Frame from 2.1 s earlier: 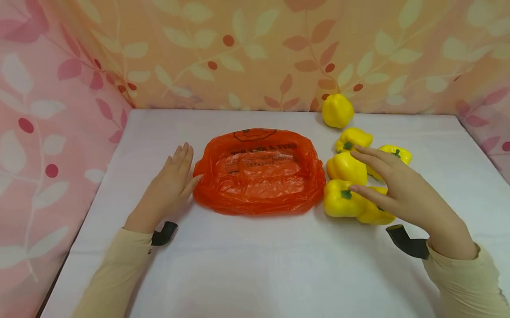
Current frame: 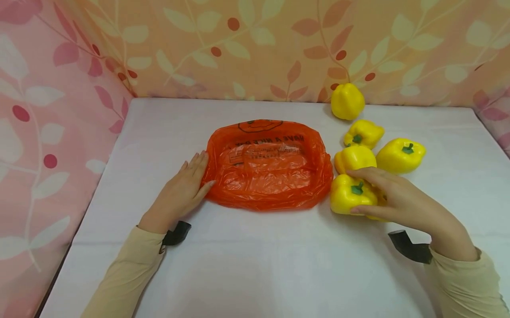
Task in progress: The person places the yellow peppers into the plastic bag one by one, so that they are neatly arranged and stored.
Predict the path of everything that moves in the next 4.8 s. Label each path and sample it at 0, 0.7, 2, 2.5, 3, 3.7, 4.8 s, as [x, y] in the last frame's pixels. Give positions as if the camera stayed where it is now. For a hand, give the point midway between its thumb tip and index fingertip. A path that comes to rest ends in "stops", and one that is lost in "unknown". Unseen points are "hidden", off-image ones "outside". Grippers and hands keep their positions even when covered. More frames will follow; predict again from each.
yellow bell pepper: [352, 194] [347, 189] [303, 167] [283, 161] [263, 150] [246, 140] [229, 144]
right hand: [350, 195] [344, 190] [300, 167] [278, 160] [257, 148] [239, 134] [223, 138]

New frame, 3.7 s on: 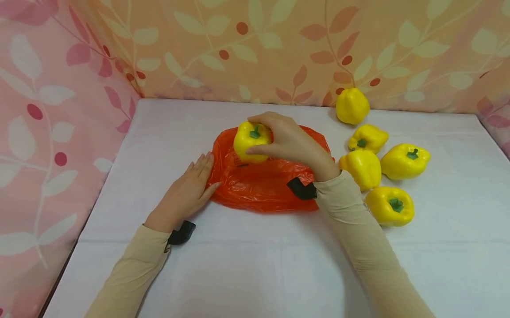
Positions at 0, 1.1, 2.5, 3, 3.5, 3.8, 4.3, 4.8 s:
yellow bell pepper: [253, 142] [235, 146] stops
right hand: [246, 136] [229, 139] [243, 141] [273, 150] [327, 187] [359, 199] [408, 205] [407, 204]

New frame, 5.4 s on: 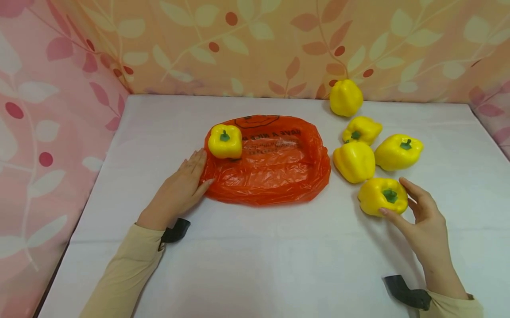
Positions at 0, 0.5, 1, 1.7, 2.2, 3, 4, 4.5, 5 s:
yellow bell pepper: [382, 197] [383, 196] [382, 197] [381, 197] [379, 196] [361, 184] [339, 166] [329, 161] [313, 150]
right hand: [393, 196] [392, 195] [390, 195] [390, 197] [387, 196] [370, 184] [348, 166] [337, 160] [320, 149]

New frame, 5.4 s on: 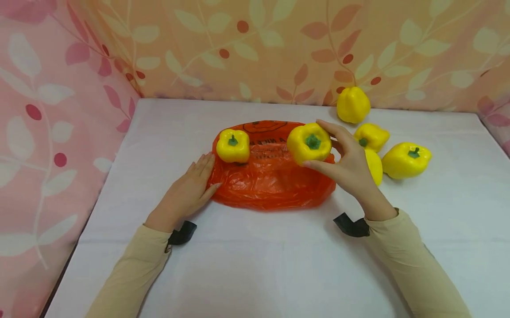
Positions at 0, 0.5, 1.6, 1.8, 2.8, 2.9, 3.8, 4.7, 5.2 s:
yellow bell pepper: [309, 144] [283, 136] [267, 139] [265, 141] stops
right hand: [311, 141] [285, 132] [266, 135] [264, 138] [263, 139] [263, 139] [283, 139] [343, 145] [364, 151]

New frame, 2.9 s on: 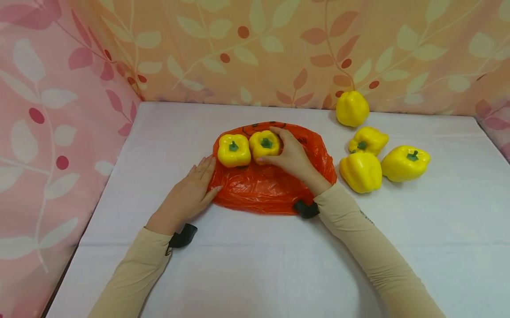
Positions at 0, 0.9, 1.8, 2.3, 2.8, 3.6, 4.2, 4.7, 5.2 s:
right hand: [263, 142] [283, 142] [342, 148] [363, 154] [371, 155] [372, 156] [364, 161] [363, 161] [360, 162]

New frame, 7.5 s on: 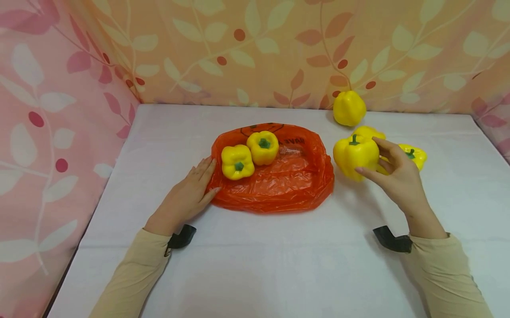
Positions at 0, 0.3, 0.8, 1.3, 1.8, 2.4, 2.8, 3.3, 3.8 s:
yellow bell pepper: [356, 157] [339, 154] [297, 163] [266, 175] [256, 184] [245, 187] stops
right hand: [365, 152] [348, 152] [305, 163] [274, 175] [264, 184] [255, 186] [253, 185] [261, 176] [248, 145]

